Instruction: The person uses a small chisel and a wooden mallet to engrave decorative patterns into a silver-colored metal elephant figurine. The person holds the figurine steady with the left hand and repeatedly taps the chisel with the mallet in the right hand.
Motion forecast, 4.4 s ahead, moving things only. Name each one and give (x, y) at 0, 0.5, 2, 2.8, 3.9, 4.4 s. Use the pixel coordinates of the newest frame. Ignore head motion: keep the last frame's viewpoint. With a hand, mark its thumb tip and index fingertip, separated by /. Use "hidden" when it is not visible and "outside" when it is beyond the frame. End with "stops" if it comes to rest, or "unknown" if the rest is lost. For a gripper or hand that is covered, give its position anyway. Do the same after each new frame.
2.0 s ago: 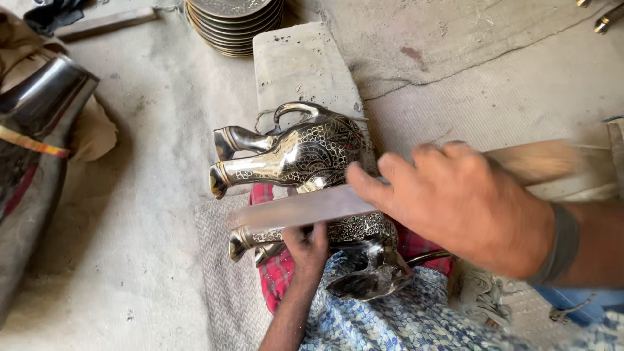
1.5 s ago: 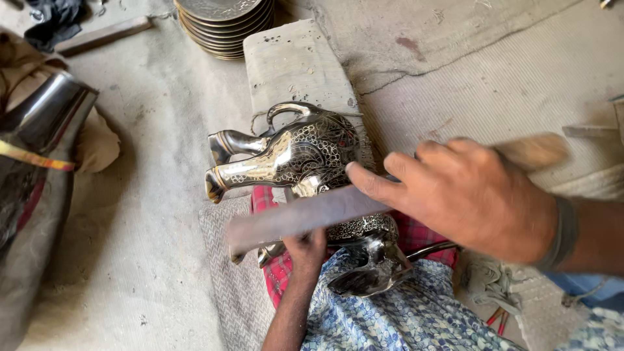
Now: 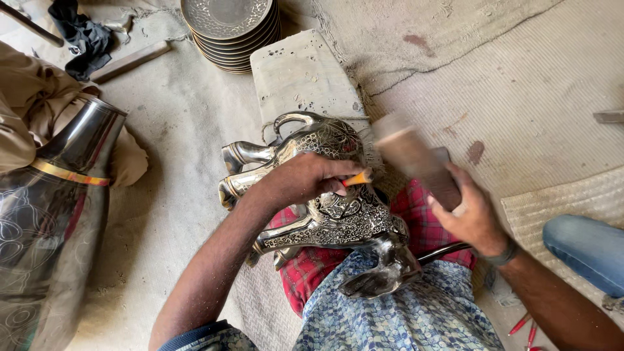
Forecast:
wooden mallet stick: (429, 171) (412, 166) (372, 114) (418, 165) (418, 133) (411, 173)
small orange-handled chisel: (354, 180) (339, 173) (309, 168) (338, 185) (327, 186) (312, 191)
left hand: (345, 190)/(362, 174) (337, 183)/(350, 158) (322, 186)/(309, 157) (335, 196)/(346, 180) (327, 202)/(328, 182) (325, 206)/(325, 194)
right hand: (433, 201)/(438, 170) (440, 187)/(443, 150) (426, 136)/(394, 86) (441, 194)/(441, 163) (434, 184)/(424, 140) (435, 184)/(418, 152)

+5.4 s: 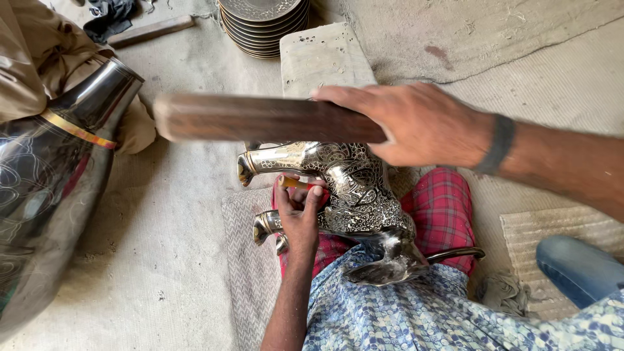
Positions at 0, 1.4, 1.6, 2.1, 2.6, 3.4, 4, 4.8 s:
wooden mallet stick: (293, 120) (357, 137) (359, 140) (336, 159) (335, 139) (351, 177) (367, 189) (418, 205)
small orange-handled chisel: (300, 185) (306, 192) (313, 198) (319, 200) (322, 186) hidden hidden hidden
engraved metal elephant figurine: (349, 188) (347, 188) (346, 189) (345, 191) (349, 191) (346, 196) (338, 169) (341, 179)
left hand: (317, 188)/(297, 176) (319, 195)/(302, 183) (322, 196)/(306, 189) (324, 200)/(306, 189) (335, 197)/(328, 187) (329, 200)/(323, 194) (323, 210)/(317, 205) (324, 210)/(315, 199)
right hand: (373, 141)/(325, 95) (342, 146)/(304, 131) (341, 151)/(303, 140) (344, 165)/(301, 146) (393, 170)/(354, 122) (406, 171)/(356, 145) (388, 182)/(347, 163) (392, 201)/(365, 173)

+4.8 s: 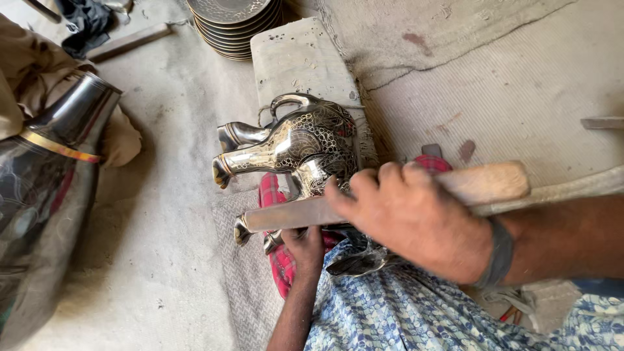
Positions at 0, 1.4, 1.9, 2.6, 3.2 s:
wooden mallet stick: (388, 201) (419, 178) (397, 182) (403, 171) (401, 170)
left hand: (311, 211)/(301, 201) (352, 176)/(373, 159) (350, 176)/(366, 160) (349, 181)/(360, 160) (349, 179)/(355, 159)
right hand: (363, 199)/(332, 175) (400, 216)/(410, 200) (405, 213)/(414, 188) (409, 208)/(416, 184) (414, 207)/(420, 181)

